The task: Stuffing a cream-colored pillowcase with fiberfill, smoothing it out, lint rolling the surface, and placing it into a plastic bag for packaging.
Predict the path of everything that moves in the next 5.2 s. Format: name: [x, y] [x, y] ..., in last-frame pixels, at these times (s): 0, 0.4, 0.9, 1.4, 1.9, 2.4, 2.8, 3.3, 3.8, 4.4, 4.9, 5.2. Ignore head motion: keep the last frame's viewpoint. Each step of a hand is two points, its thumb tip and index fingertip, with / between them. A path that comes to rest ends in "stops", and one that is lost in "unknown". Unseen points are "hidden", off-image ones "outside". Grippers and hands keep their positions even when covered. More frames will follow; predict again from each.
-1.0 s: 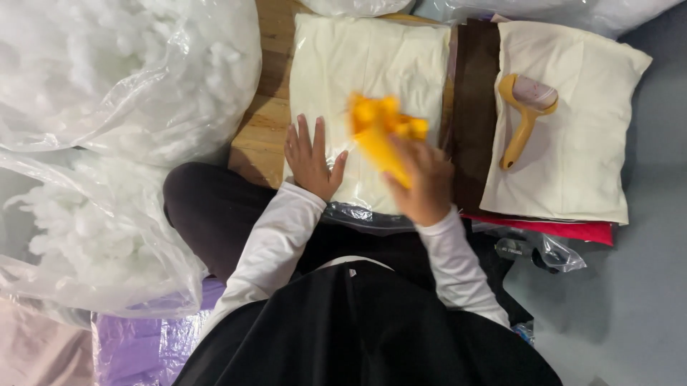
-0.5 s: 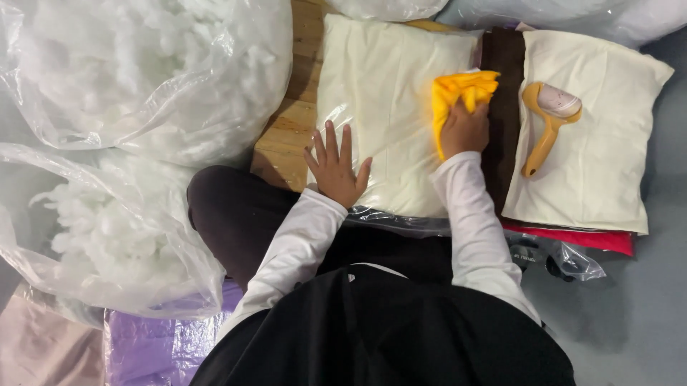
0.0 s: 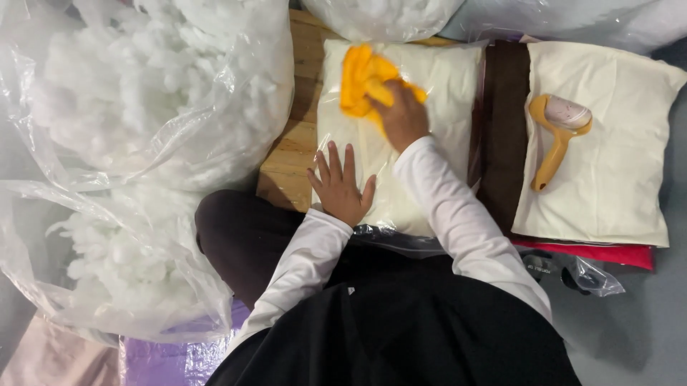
cream pillow in clear plastic bag: [395, 137] [395, 137] [395, 137] [395, 137] [371, 154] [427, 189] [420, 171] [393, 130] [389, 133] stops
yellow cloth: [371, 84] [459, 109] [475, 134] [423, 176] [432, 205] [520, 207] [474, 181] [349, 133] [471, 109] [439, 67] [365, 143] [471, 130]
left hand: [374, 176]/[351, 147] [373, 176]/[349, 147] [375, 179]/[350, 150] [379, 183]/[345, 152] [376, 237]/[364, 206] [472, 282]/[480, 232] [378, 161]/[354, 138] [327, 125]/[317, 107] [339, 128]/[331, 106] [343, 131]/[334, 108] stops
right hand: [374, 101]/[371, 94] [464, 111]/[469, 93] [479, 150]/[479, 136] [428, 201]/[423, 187] [440, 212]/[436, 198] [529, 204]/[506, 194] [472, 189]/[503, 168] [355, 161]/[346, 145] [462, 123]/[474, 99] [446, 82]/[439, 64] [379, 161]/[369, 149] [467, 156]/[470, 135]

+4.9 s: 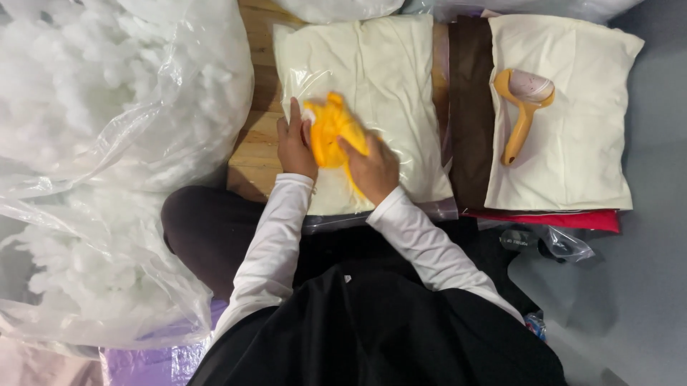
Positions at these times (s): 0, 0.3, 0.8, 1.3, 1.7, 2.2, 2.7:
cream pillow in clear plastic bag: [363, 116] [359, 119] [366, 117] [372, 123] [355, 143] [233, 187] outside
yellow cloth: [336, 133] [441, 114] [392, 147] [517, 120] [497, 133] stops
left hand: [308, 123]/[294, 100] [310, 123]/[297, 102] [311, 123]/[298, 102] [317, 121]/[307, 120] [316, 156]/[316, 146] [208, 326]/[125, 290] outside
right hand: [350, 149]/[339, 138] [437, 139]/[439, 118] [405, 168]/[395, 153] [488, 142]/[505, 124] [436, 151]/[442, 134] [363, 202]/[345, 178] outside

